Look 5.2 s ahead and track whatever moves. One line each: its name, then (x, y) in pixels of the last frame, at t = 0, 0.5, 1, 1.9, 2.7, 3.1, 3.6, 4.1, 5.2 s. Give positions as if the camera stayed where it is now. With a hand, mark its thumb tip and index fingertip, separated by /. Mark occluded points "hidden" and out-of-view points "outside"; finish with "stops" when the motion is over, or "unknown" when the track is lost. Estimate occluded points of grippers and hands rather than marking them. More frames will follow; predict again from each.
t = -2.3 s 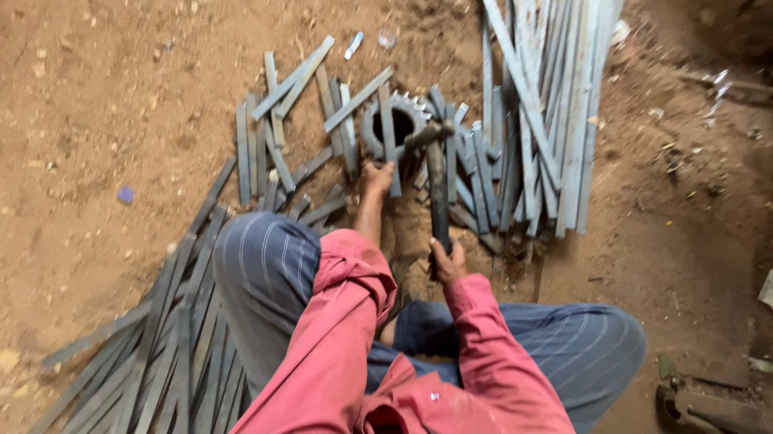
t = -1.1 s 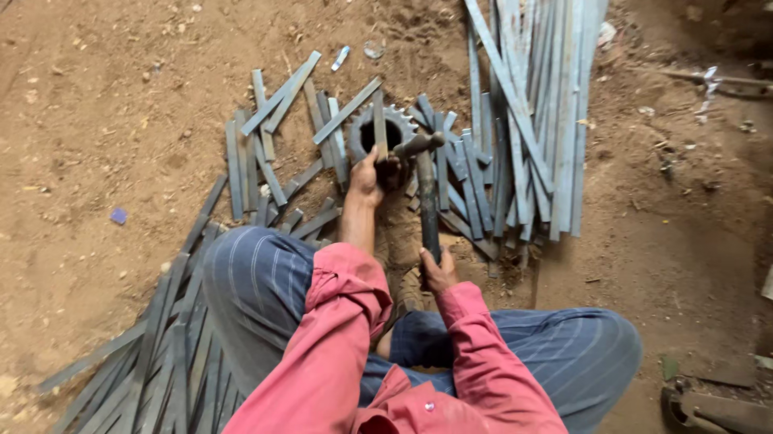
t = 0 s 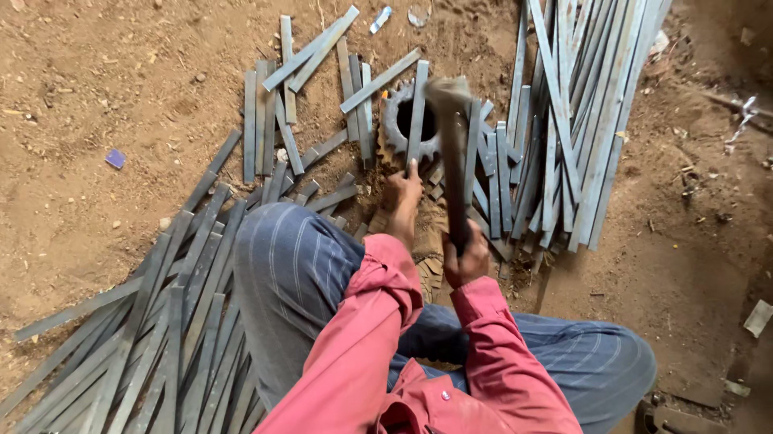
ball-peen hammer: (453, 163) (461, 111) (469, 178) (456, 187) (460, 177) (462, 189) (466, 191) (475, 177) (447, 146)
short flat metal strip: (417, 116) (417, 129) (411, 140) (406, 127) (431, 99) (419, 130) (417, 124) stops
left hand: (413, 161)/(414, 180) (412, 169)/(413, 189) (420, 152)/(401, 161) (408, 147)/(420, 167) (427, 119)/(436, 138) (423, 161)/(419, 177) (420, 162)/(387, 155) (409, 144)/(407, 169) (405, 166)/(406, 194)
right hand: (450, 236)/(466, 216) (455, 185)/(466, 173) (465, 236)/(482, 222) (448, 240)/(462, 235) (451, 236)/(464, 228) (451, 242)/(460, 241) (456, 243)/(464, 247) (456, 235)/(474, 225) (441, 208)/(452, 201)

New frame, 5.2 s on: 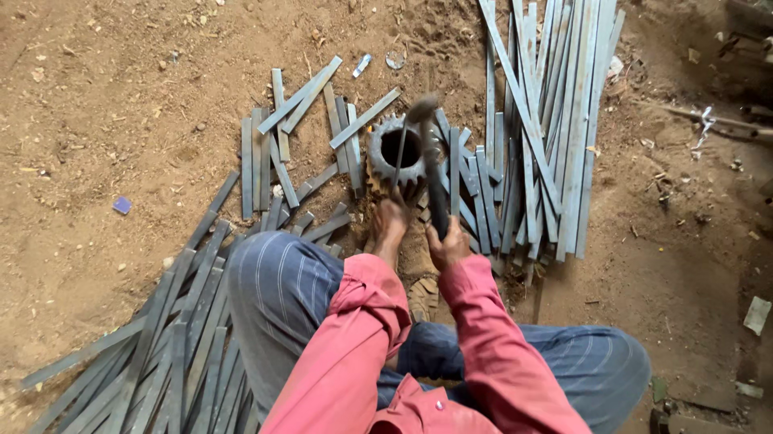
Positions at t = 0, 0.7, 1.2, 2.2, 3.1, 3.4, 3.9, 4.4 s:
ball-peen hammer: (432, 171) (441, 206) (453, 192) (462, 204) (542, 267) (411, 160) (419, 129) (442, 190)
short flat metal strip: (401, 154) (411, 132) (400, 136) (407, 130) (379, 132) (383, 145) (389, 151) (376, 161)
left hand: (397, 192)/(400, 219) (410, 148)/(415, 154) (391, 182)/(390, 186) (406, 140)/(421, 151) (380, 171)/(385, 188) (386, 176)/(395, 190) (391, 193)/(399, 210) (390, 181)/(380, 197)
right hand: (431, 229)/(441, 223) (433, 264)/(448, 258) (438, 253)/(447, 252) (452, 256)/(468, 243) (443, 246)/(457, 228) (425, 226)/(436, 215) (429, 196)/(433, 193) (444, 240)/(457, 236)

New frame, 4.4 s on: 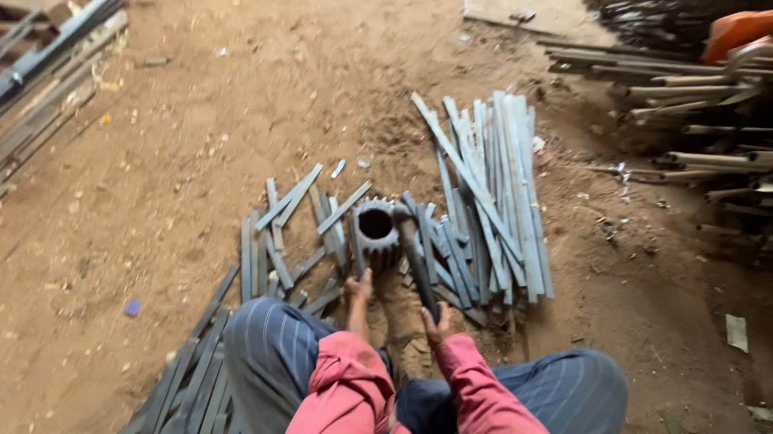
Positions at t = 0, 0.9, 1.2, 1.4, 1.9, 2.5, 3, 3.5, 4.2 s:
ball-peen hammer: (417, 263) (411, 265) (413, 267) (417, 271) (413, 267) (414, 262) (418, 246) (386, 204) (427, 251)
short flat metal strip: (358, 245) (357, 207) (368, 229) (374, 234) (369, 211) (375, 215) (376, 215) (377, 223) (379, 230)
left hand: (371, 260)/(364, 277) (364, 235)/(368, 245) (370, 250)/(376, 258) (374, 245)/(389, 252) (361, 218)/(375, 228) (376, 224)/(390, 229) (370, 244)/(385, 261) (373, 251)/(384, 271) (380, 260)/(366, 264)
right hand: (424, 308)/(436, 304) (418, 311)/(429, 309) (420, 312)/(424, 315) (420, 314)/(425, 321) (417, 313)/(424, 320) (415, 306)/(423, 312) (418, 307)/(422, 309) (400, 263)/(406, 253) (430, 299)/(434, 299)

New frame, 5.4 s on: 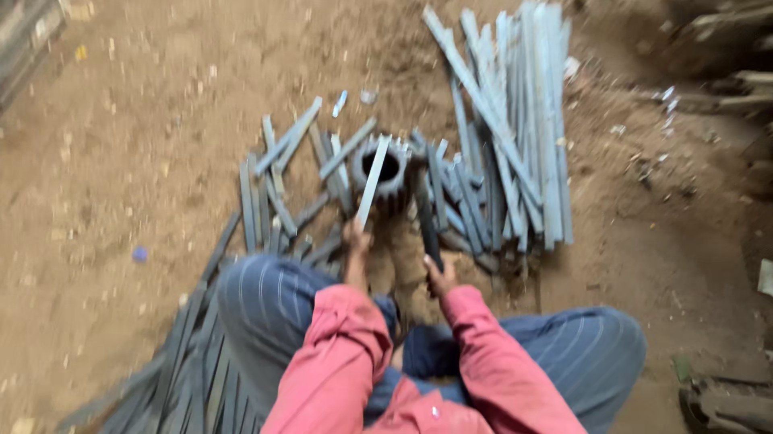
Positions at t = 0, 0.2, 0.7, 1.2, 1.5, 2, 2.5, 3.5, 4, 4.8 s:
ball-peen hammer: (425, 211) (420, 213) (422, 215) (448, 167) (404, 187) (409, 138) (419, 205) (414, 201) (413, 205) (433, 192)
short flat metal strip: (372, 183) (374, 171) (376, 161) (377, 169) (378, 169) (375, 175) (372, 183) (379, 158) stops
left hand: (355, 208)/(366, 215) (378, 190)/(382, 207) (379, 168)/(389, 189) (374, 217)/(375, 226) (377, 219)/(378, 226) (377, 227)/(377, 232) (372, 224)/(366, 226) (377, 175)/(386, 183) (377, 169)/(384, 175) (372, 199)/(371, 210)
right hand: (425, 256)/(429, 265) (422, 261)/(425, 270) (423, 264)/(424, 276) (438, 255)/(430, 254) (419, 251)/(424, 254) (412, 208)/(413, 206) (431, 250)/(438, 251) (425, 249)/(424, 257) (426, 251)/(423, 260) (429, 249)/(433, 245)

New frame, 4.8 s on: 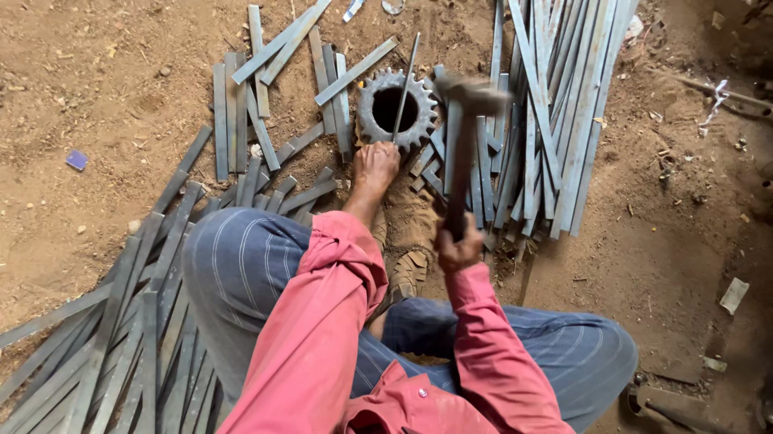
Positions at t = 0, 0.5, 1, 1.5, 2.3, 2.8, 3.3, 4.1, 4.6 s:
ball-peen hammer: (463, 157) (478, 124) (427, 113) (443, 159) (443, 165) (442, 164) (440, 165) (443, 162) (443, 159)
short flat metal strip: (405, 90) (404, 98) (400, 110) (389, 108) (407, 115) (399, 106) (412, 90) (401, 84) (415, 87)
left hand: (385, 147)/(382, 158) (392, 157)/(389, 161) (387, 167)/(387, 177) (399, 147)/(384, 147) (408, 136)/(403, 133) (388, 136)/(385, 148) (405, 98)/(423, 113) (388, 115)/(398, 135) (410, 106)/(415, 110)
right hand: (445, 221)/(449, 217) (463, 207)/(462, 202) (435, 171)/(447, 163) (436, 212)/(453, 202) (433, 217)/(449, 207) (431, 216)/(447, 207) (430, 220)/(445, 210) (429, 218)/(438, 221) (431, 217)/(441, 217)

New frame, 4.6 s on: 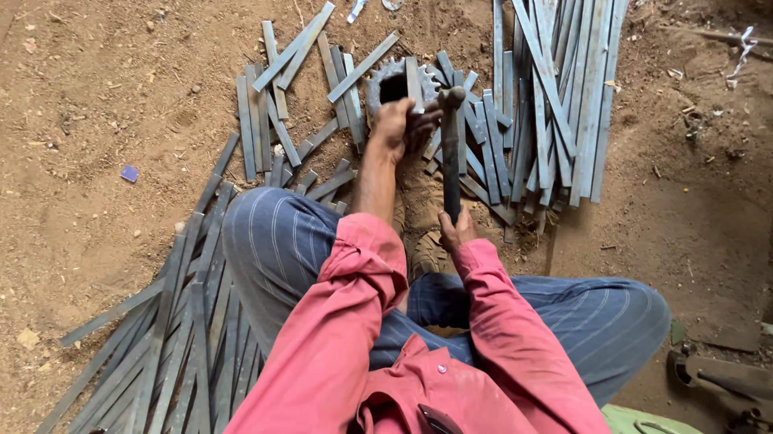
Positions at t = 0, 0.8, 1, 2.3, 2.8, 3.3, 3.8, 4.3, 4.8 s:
ball-peen hammer: (451, 154) (454, 150) (531, 140) (454, 163) (444, 170) (442, 167) (444, 165) (445, 165) (453, 163)
short flat metal strip: (414, 86) (404, 92) (409, 87) (401, 119) (412, 15) (399, 126) (394, 118) (415, 87) (414, 87)
left hand: (412, 104)/(417, 108) (402, 128)/(406, 150) (407, 124)/(402, 147) (410, 148)/(389, 146) (423, 83)/(417, 88) (407, 139)/(416, 150) (376, 144)/(381, 168) (409, 109)/(423, 117) (416, 106)/(424, 116)
right hand: (443, 213)/(454, 212) (447, 214)/(460, 207) (458, 198)/(469, 197) (448, 220)/(473, 201) (443, 221)/(462, 209) (441, 221)/(461, 211) (443, 220)/(462, 211) (442, 218)/(459, 210) (440, 217)/(447, 222)

